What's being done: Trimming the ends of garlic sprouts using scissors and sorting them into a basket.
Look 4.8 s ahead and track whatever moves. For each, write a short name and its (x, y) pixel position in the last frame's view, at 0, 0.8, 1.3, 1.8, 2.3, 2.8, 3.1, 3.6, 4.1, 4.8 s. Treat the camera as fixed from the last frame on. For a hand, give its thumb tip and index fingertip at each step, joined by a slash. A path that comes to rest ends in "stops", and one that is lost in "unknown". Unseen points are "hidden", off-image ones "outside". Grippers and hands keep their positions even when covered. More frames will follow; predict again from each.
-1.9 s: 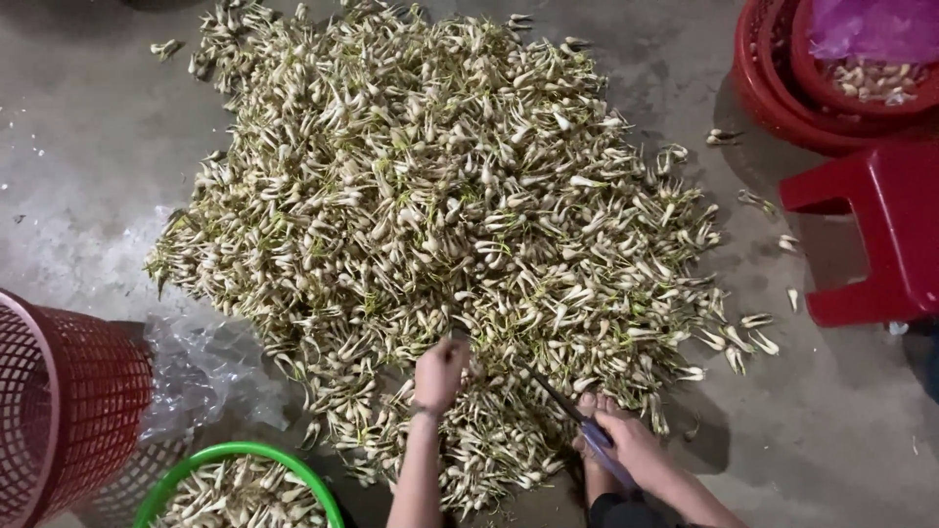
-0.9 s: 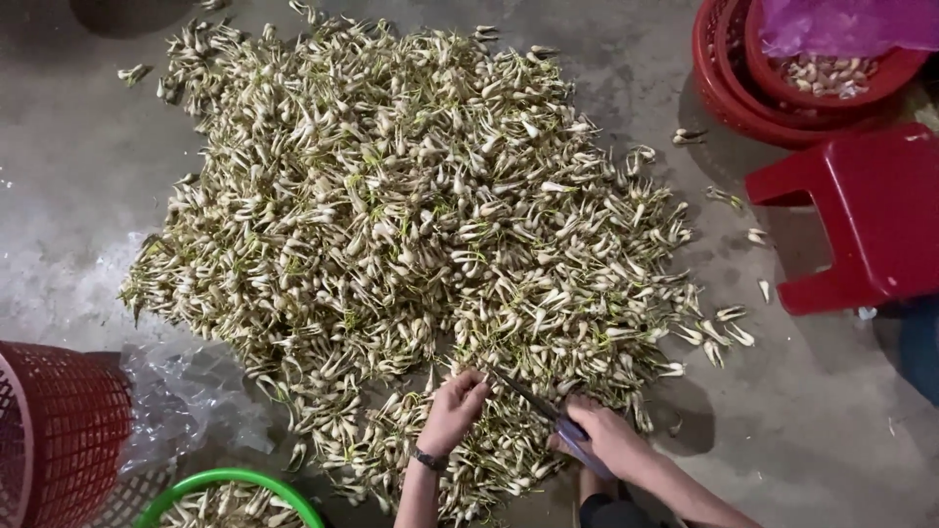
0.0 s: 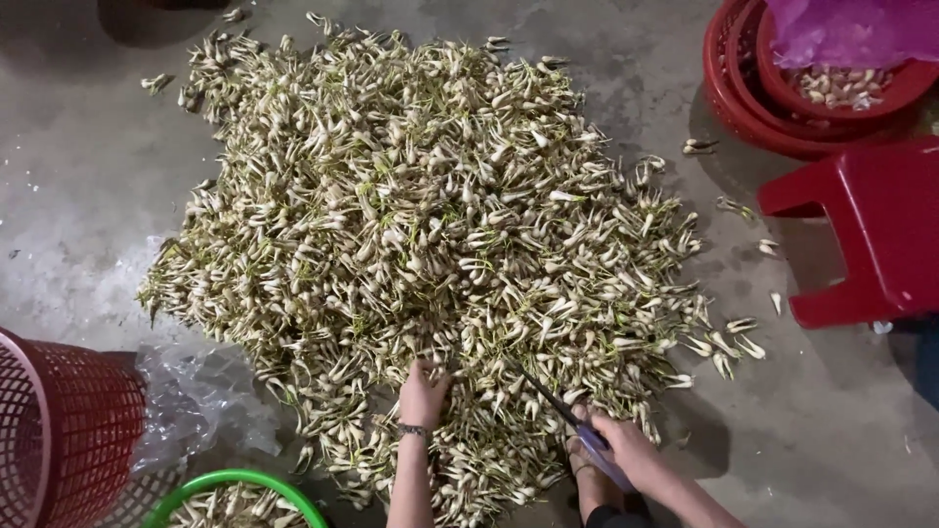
purple-handled scissors: (574, 421) (569, 430) (572, 429) (574, 424) (571, 427) (584, 417) (575, 422) (586, 425) (611, 414) (558, 434)
handful of garlic sprouts: hidden hidden (486, 350) (478, 368) (487, 382) (481, 349) (492, 381) (506, 385) (502, 387) (496, 391)
left hand: (446, 376)/(432, 370) (471, 339)/(461, 334) (493, 354)/(486, 340) (486, 377)/(493, 368) (491, 382)/(493, 376) (487, 350)/(481, 349) (507, 392)/(509, 378) (520, 383)/(519, 388) (540, 340)/(533, 344) (497, 390)/(494, 369)
right hand: (583, 449)/(580, 437) (577, 456)/(579, 451) (583, 447)/(579, 442) (581, 450)/(582, 436) (567, 448)/(584, 441) (584, 447)/(586, 425) (587, 418)/(582, 442) (583, 445)/(592, 444) (614, 442)/(618, 426) (557, 458)/(562, 455)

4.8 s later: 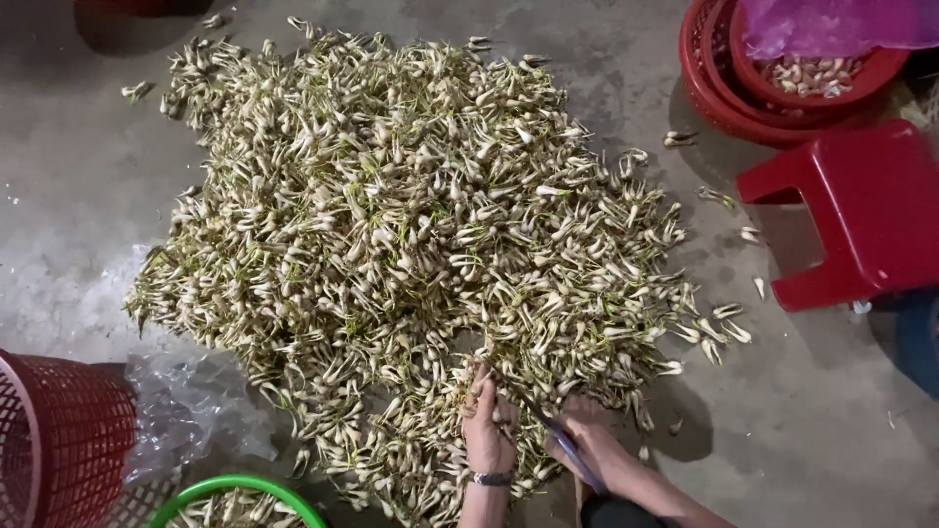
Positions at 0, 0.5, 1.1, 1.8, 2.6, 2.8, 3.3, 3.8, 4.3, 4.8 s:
purple-handled scissors: (549, 425) (562, 419) (558, 431) (494, 435) (473, 440) (484, 421) (484, 435) (492, 434) (520, 405) (546, 477)
handful of garlic sprouts: (486, 384) (225, 509) hidden hidden hidden hidden hidden hidden hidden hidden
white garlic sprout: hidden hidden hidden hidden hidden hidden (374, 418) (403, 424) hidden hidden
left hand: (486, 383)/(483, 363) (254, 486)/(257, 485) (366, 400)/(359, 396) (375, 447)/(375, 431) (365, 428)/(361, 417) (324, 404)/(319, 411) (370, 430)/(372, 409) (408, 431)/(404, 417) (434, 435)/(428, 436) (453, 527)/(453, 518)
right hand: (548, 449)/(553, 446) (576, 438)/(567, 424) (568, 453)/(561, 432) (496, 450)/(507, 441) (464, 461)/(498, 449) (479, 449)/(495, 433) (472, 452)/(499, 447) (492, 438)/(499, 445) (521, 421)/(525, 426) (552, 475)/(563, 468)

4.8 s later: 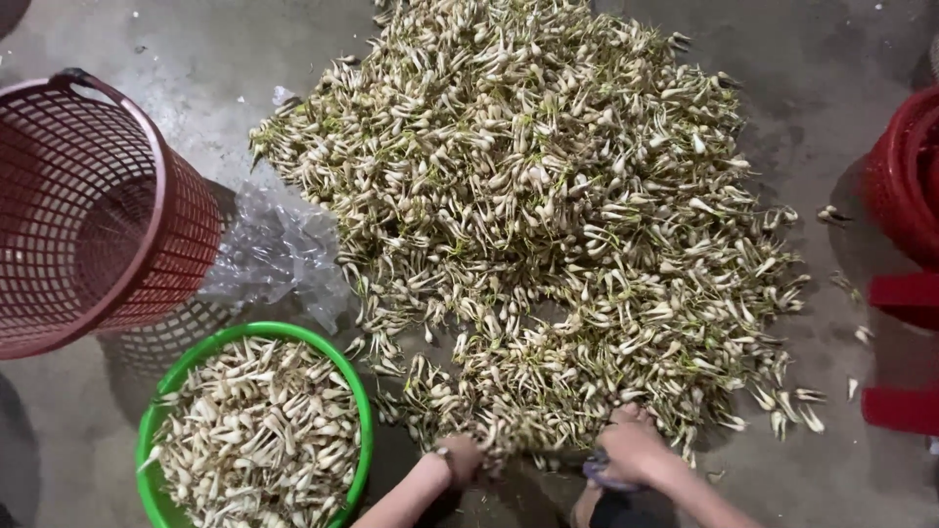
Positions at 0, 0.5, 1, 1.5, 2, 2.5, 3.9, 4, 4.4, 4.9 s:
purple-handled scissors: (594, 466) (632, 380) (615, 398) (612, 400) (610, 402) (592, 412) (581, 415) (584, 416) (593, 420) (603, 418)
handful of garlic sprouts: hidden hidden hidden hidden (509, 335) (534, 364) (526, 366) (528, 365) (516, 375) hidden
left hand: (473, 471)/(474, 463) (434, 321)/(435, 320) (455, 348)/(447, 342) (463, 296)/(462, 297) (508, 336)/(518, 329) (528, 375)/(540, 364) (523, 367)/(516, 357) (524, 369)/(517, 358) (510, 354)/(513, 347) (491, 306)/(479, 301)
right hand: (602, 468)/(615, 466) (618, 390)/(638, 403) (601, 415)/(623, 421) (599, 417)/(622, 420) (601, 419)/(612, 425) (594, 427)/(596, 430) (574, 430)/(586, 432) (575, 431)/(589, 434) (579, 431)/(595, 438) (594, 432)/(599, 433)

